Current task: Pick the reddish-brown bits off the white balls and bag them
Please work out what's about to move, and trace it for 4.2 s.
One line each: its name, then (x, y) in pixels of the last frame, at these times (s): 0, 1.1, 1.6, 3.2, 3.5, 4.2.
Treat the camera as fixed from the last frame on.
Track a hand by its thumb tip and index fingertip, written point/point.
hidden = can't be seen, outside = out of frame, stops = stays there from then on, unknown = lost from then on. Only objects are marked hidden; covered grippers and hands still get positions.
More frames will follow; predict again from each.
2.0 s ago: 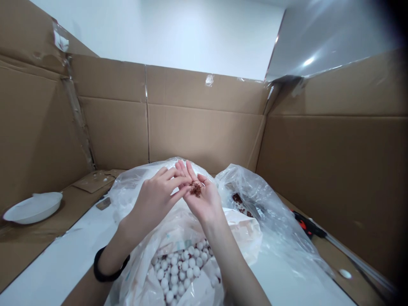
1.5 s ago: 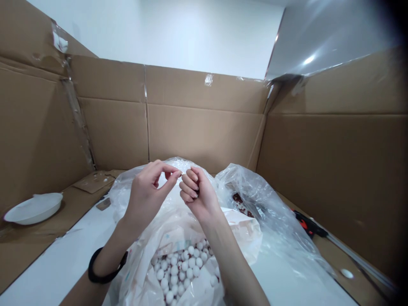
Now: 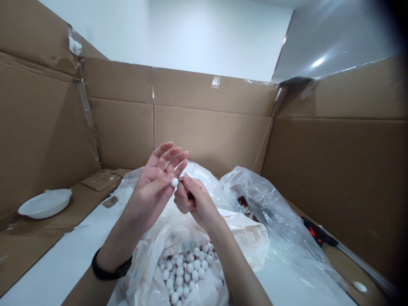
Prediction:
left hand: (175, 173)/(174, 147) (177, 176)/(169, 143) (177, 175)/(173, 143) (171, 187)/(171, 183) (170, 183)/(169, 180) (169, 185)/(166, 186)
right hand: (184, 172)/(187, 201) (180, 176)/(185, 202) (176, 175)/(185, 200) (219, 167)/(223, 164) (217, 162)/(222, 164) (211, 158)/(211, 168)

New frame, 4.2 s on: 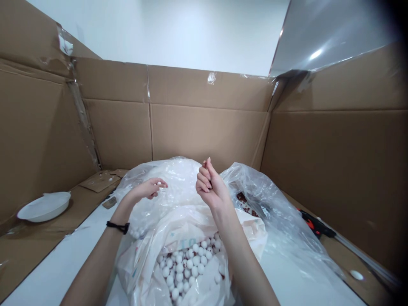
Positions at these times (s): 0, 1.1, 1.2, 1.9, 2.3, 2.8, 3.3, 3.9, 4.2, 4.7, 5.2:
handful of reddish-brown bits: hidden hidden hidden hidden (204, 183) (196, 190) (193, 188) hidden hidden hidden hidden
small white ball: hidden (166, 185) (167, 185) (165, 179) (167, 177) (169, 175) (171, 173) (171, 170) (174, 177) (172, 181) (173, 180)
left hand: (167, 184)/(165, 185) (181, 189)/(174, 182) (182, 189)/(173, 183) (179, 182)/(173, 179) (191, 195)/(197, 195) (182, 182)/(186, 185) (180, 175)/(180, 177) (180, 170)/(179, 171) (185, 183)/(168, 176) (184, 185)/(161, 185) (184, 187)/(163, 186)
right hand: (207, 156)/(208, 166) (188, 170)/(188, 187) (186, 169)/(187, 184) (197, 161)/(196, 173) (202, 174)/(200, 163) (191, 177)/(182, 164) (188, 176)/(194, 178) (189, 166)/(185, 185) (189, 167)/(191, 189) (182, 171)/(186, 192) (182, 172)/(176, 190)

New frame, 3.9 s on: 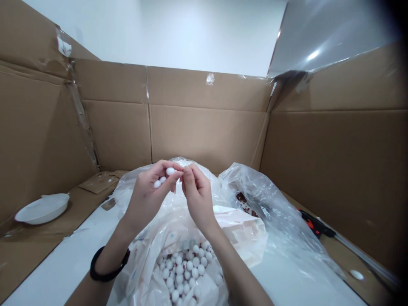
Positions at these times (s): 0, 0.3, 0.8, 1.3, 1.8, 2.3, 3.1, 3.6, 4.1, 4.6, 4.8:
handful of reddish-brown bits: hidden hidden hidden hidden hidden (210, 182) (195, 188) hidden hidden hidden hidden
small white ball: (170, 171) (173, 177) (171, 182) (172, 181) (173, 185) (189, 201) hidden hidden hidden hidden hidden
small white ball: (163, 179) (161, 183) (158, 183) hidden hidden hidden hidden (165, 181) (163, 179) (167, 178) (172, 175)
left hand: (180, 171)/(179, 171) (184, 184)/(167, 177) (183, 186)/(160, 186) (183, 188)/(162, 187) (185, 194)/(163, 192) (188, 210)/(195, 199) (185, 182)/(185, 187) (182, 174)/(183, 176) (166, 158)/(172, 168) (167, 159)/(173, 171) (171, 162)/(171, 180)
right hand: (188, 167)/(184, 185) (188, 168)/(190, 190) (181, 172)/(185, 193) (181, 173)/(175, 190) (179, 176)/(174, 193) (206, 172)/(213, 171) (192, 174)/(189, 163) (186, 163)/(191, 188) (179, 170)/(186, 191) (174, 175)/(174, 193) (182, 169)/(181, 187)

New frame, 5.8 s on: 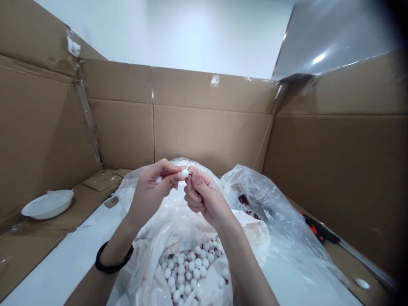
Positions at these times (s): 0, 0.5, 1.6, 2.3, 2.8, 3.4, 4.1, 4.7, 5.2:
handful of reddish-brown bits: hidden hidden (208, 183) (196, 187) hidden hidden hidden hidden hidden
small white ball: hidden hidden hidden hidden hidden (173, 174) (184, 169) (186, 170) (186, 173)
left hand: (183, 173)/(181, 176) (183, 176)/(183, 181) (199, 204)/(205, 205) (186, 177)/(189, 182) (186, 172)/(187, 175) (179, 169)/(182, 165) (186, 168)/(186, 167) (185, 171)/(188, 167) (183, 175)/(186, 175)
right hand: (193, 169)/(194, 188) (193, 171)/(182, 186) (208, 174)/(201, 163) (192, 178)/(186, 165) (191, 162)/(194, 184) (191, 166)/(195, 182) (193, 167)/(189, 187) (197, 167)/(193, 185) (195, 170)/(196, 188)

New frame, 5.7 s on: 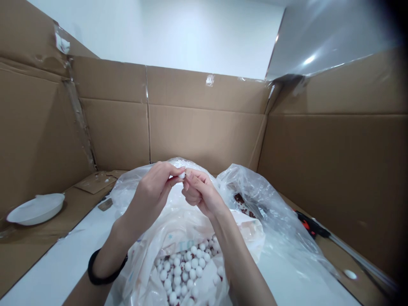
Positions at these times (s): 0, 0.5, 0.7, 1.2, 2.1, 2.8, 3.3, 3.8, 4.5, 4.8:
small white ball: hidden hidden hidden hidden (160, 181) (156, 176) (175, 173) (177, 181) stops
left hand: (177, 176)/(185, 177) (180, 178)/(186, 178) (177, 178)/(180, 175) (186, 186)/(195, 188) (178, 169)/(178, 173) (161, 161)/(161, 180) (182, 179)/(174, 172) (185, 189)/(168, 183) (186, 184)/(169, 184) (186, 184)/(168, 184)
right hand: (187, 171)/(190, 189) (187, 173)/(189, 190) (201, 160)/(202, 175) (199, 176)/(194, 165) (184, 171)/(189, 179) (186, 162)/(184, 181) (196, 162)/(195, 184) (187, 170)/(188, 191) stops

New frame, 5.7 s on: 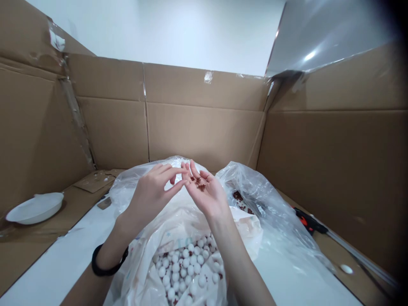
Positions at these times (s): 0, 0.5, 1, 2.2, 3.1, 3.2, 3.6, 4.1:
handful of reddish-brown bits: (199, 184) (191, 188) hidden hidden hidden hidden hidden (197, 182)
left hand: (185, 181)/(189, 177) (180, 178)/(181, 183) (168, 167)/(169, 172) (180, 171)/(181, 167) (179, 176)/(179, 171) (180, 176)/(180, 171) (175, 171)/(177, 166) (185, 182)/(194, 180)
right hand: (198, 173)/(194, 161) (187, 175)/(179, 163) (179, 163)/(183, 185) (191, 162)/(194, 186) (184, 167)/(189, 190) (184, 167)/(189, 190) (203, 156)/(203, 174) (198, 173)/(193, 162)

